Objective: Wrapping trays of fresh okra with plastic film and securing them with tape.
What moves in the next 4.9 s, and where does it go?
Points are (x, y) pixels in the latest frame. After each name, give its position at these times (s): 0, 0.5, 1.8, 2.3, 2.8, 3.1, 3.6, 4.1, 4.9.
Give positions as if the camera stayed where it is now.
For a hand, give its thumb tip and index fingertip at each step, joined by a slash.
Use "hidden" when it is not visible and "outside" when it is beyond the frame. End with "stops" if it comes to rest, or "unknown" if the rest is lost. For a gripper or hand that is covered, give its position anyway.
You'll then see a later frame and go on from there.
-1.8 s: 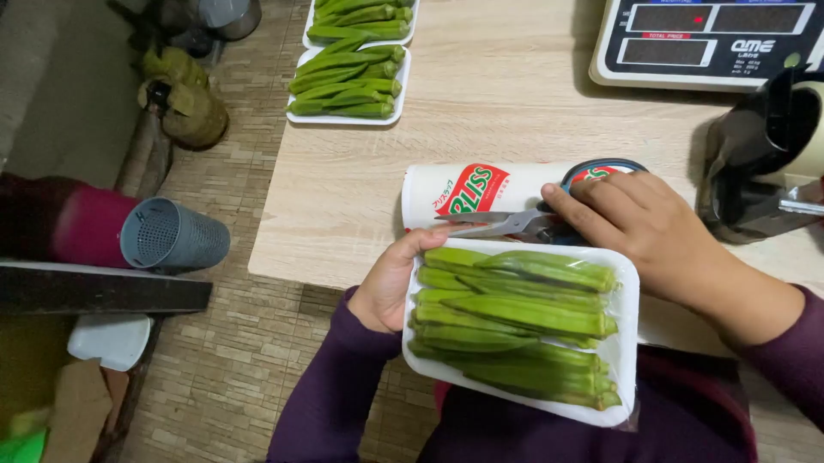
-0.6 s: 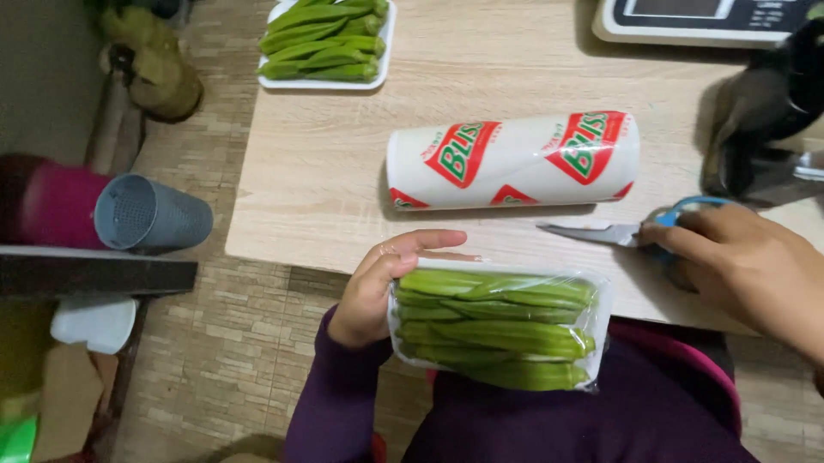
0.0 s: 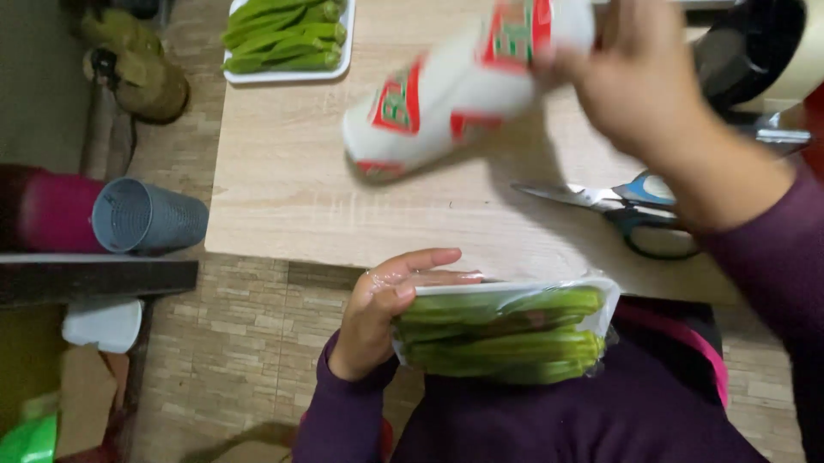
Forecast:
white foam tray of okra in plastic film: (505, 329) (505, 331) (582, 333) (587, 320) (568, 266) (581, 273) (576, 271) (574, 274) (567, 277)
plastic film roll with red logos: (469, 85) (505, 44) stops
left hand: (415, 289)/(458, 255) (417, 314)/(460, 275) (507, 279)/(548, 283) (475, 275)/(525, 276) (490, 185)/(529, 189) (526, 190)/(551, 194) (549, 215)/(525, 210) (562, 215)/(555, 215) (550, 177)/(541, 191)
right hand: (529, 52)/outside (523, 2)/(523, 20) (695, 279)/(704, 306) (691, 254)/(666, 263) (695, 275)/(667, 245) (644, 208)/(608, 185) (643, 215)/(611, 194) (618, 191)/(584, 191) (597, 191)/(604, 192)

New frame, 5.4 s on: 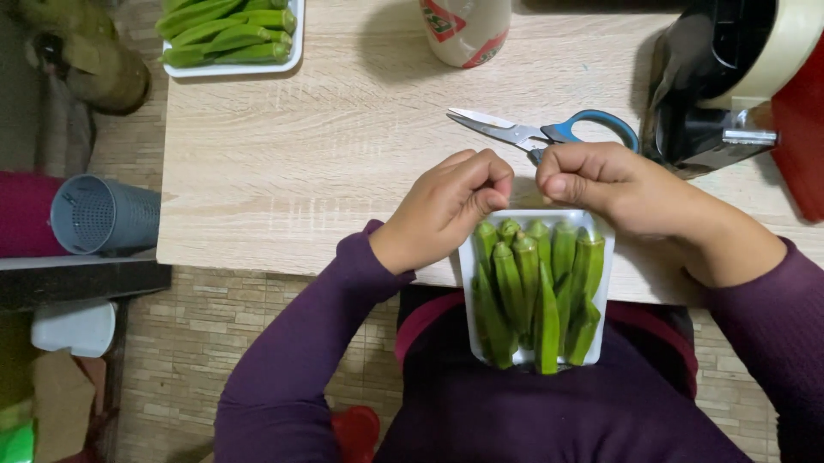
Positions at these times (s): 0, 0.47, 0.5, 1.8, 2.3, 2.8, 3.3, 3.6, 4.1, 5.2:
white foam tray of okra in plastic film: (536, 289) (534, 289) (534, 289) (547, 307) (543, 303) (484, 196) (577, 273) (562, 309) (560, 296) (550, 294)
left hand: (499, 197)/(500, 202) (475, 224)/(501, 188) (472, 224)/(496, 190) (492, 237)/(516, 221) (469, 229)/(517, 232) (346, 209)/(378, 172) (452, 332)/(443, 348) (527, 275)/(533, 247) (540, 258)/(529, 255) (526, 206)/(521, 214)
right hand: (543, 181)/(558, 203) (539, 183)/(551, 201) (539, 184)/(551, 201) (560, 239)/(553, 229) (615, 216)/(552, 230) (629, 164)/(544, 164) (565, 175)/(547, 207) (519, 230)/(506, 250) (562, 194)/(541, 209) (577, 189)/(581, 208)

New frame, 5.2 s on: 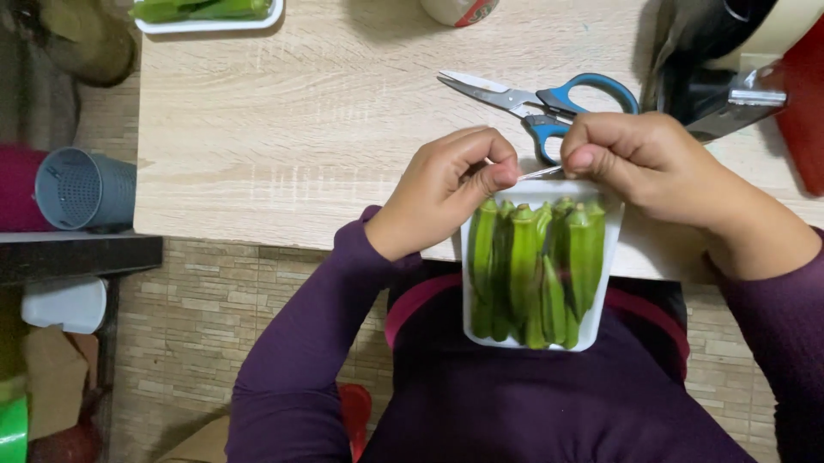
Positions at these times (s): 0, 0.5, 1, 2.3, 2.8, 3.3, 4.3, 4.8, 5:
white foam tray of okra in plastic film: (538, 265) (524, 268) (546, 270) (534, 269) (530, 270) (530, 290) (544, 297) (487, 225) (346, 149)
left hand: (514, 169)/(510, 180) (487, 170)/(512, 130) (506, 175)/(526, 153) (513, 161)/(501, 170) (509, 172)/(506, 178) (501, 209)/(496, 211) (507, 250)/(523, 246) (386, 215)/(374, 164) (241, 153)/(276, 62)
right hand: (570, 156)/(575, 178) (555, 163)/(567, 186) (555, 154)/(575, 173) (557, 153)/(574, 177) (547, 160)/(568, 180) (531, 209)/(547, 228) (633, 213)/(557, 239) (625, 140)/(605, 124) (552, 176)/(544, 166)

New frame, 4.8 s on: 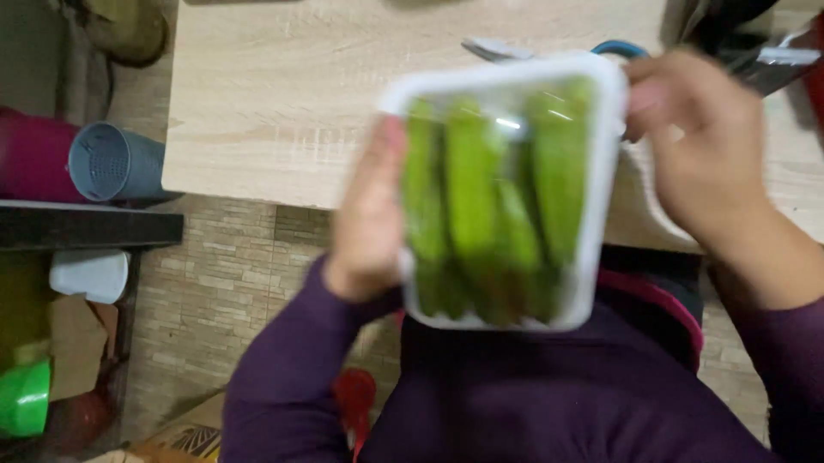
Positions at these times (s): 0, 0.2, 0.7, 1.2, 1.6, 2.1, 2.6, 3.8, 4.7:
white foam tray of okra in plastic film: (500, 195) (366, 102) (480, 134) (472, 118) stops
blue-handled scissors: (566, 50) (566, 72) (536, 8) stops
strip of clear tape: hidden hidden hidden hidden (823, 66) (802, 246) (741, 218) (739, 203) (591, 184)
left hand: (401, 167)/(392, 118) (272, 55)/outside (560, 165)/(583, 152) (775, 114)/(760, 37) (773, 89)/(731, 73) (765, 87)/(735, 65) (801, 95)/(790, 117) (779, 91)/(782, 98) (436, 207)/(460, 150)
right hand: (641, 102)/(622, 85) (567, 147)/(559, 137) (813, 109)/outside (798, 29)/(785, 36) outside (801, 399)/(781, 395) (697, 347)/(682, 340) (709, 293)/(704, 305) (710, 216)/(702, 250)

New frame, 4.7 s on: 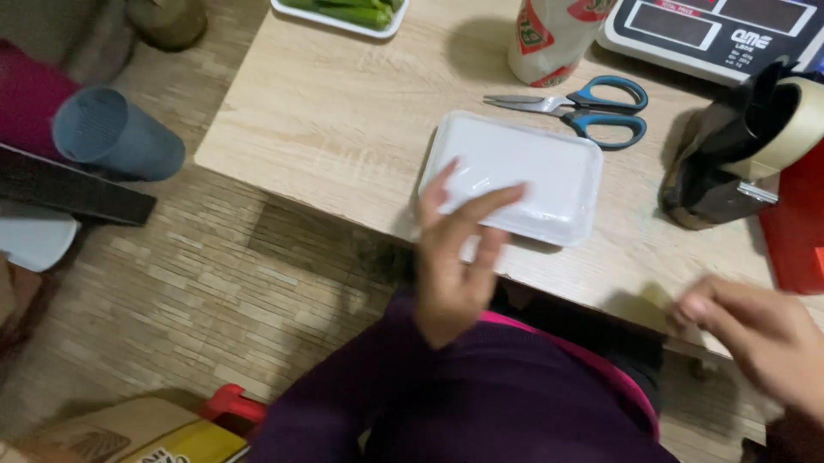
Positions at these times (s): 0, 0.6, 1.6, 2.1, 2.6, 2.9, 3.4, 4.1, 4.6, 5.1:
strip of clear tape: (605, 251) (506, 192) (507, 217) (515, 216) (515, 211) (514, 211) (511, 207) (511, 209) hidden hidden
left hand: (498, 232)/(519, 194) (404, 202)/(417, 166) (357, 185)/(329, 148) (514, 190)/(479, 134) (513, 186)/(475, 126) (510, 186)/(471, 128) (502, 183)/(476, 125) (503, 183)/(474, 126) (646, 264)/(607, 195) (729, 212)/(714, 191)
right hand: (686, 303)/(675, 332) (596, 215)/(625, 249) (585, 227)/(603, 250) (588, 219)/(592, 232) (588, 224)/(603, 255) (584, 224)/(599, 252) (576, 242)/(591, 260) (584, 249)/(568, 252) (794, 215)/(810, 196) (795, 204)/(775, 221)

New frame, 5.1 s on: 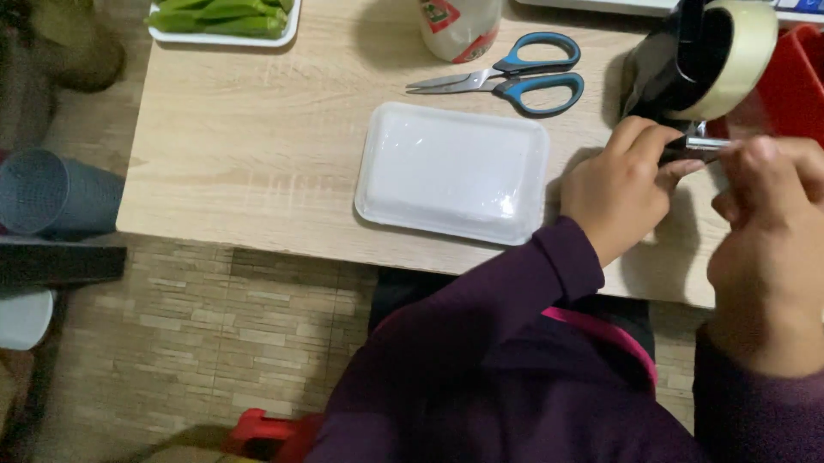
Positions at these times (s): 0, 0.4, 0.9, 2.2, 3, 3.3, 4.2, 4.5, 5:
strip of clear tape: (734, 135) (712, 262) (703, 275) (663, 249) (589, 232) (472, 142) (458, 136) (466, 140) (469, 138)
left hand: (691, 163)/(672, 140) (691, 162)/(669, 132) (692, 159)/(672, 128) (692, 164)/(695, 164) (461, 231)/(502, 177) (352, 180)/(347, 114) (346, 167)/(367, 124) (294, 150)/(276, 106) (449, 163)/(393, 87)
right hand: (757, 145)/(739, 166) (711, 370)/(698, 356) (697, 388)/(683, 380) (635, 339)/(633, 313) (665, 290)/(680, 256) (577, 153)/(579, 150) (558, 149)/(550, 114) (555, 152)/(540, 127) (552, 174)/(527, 140)

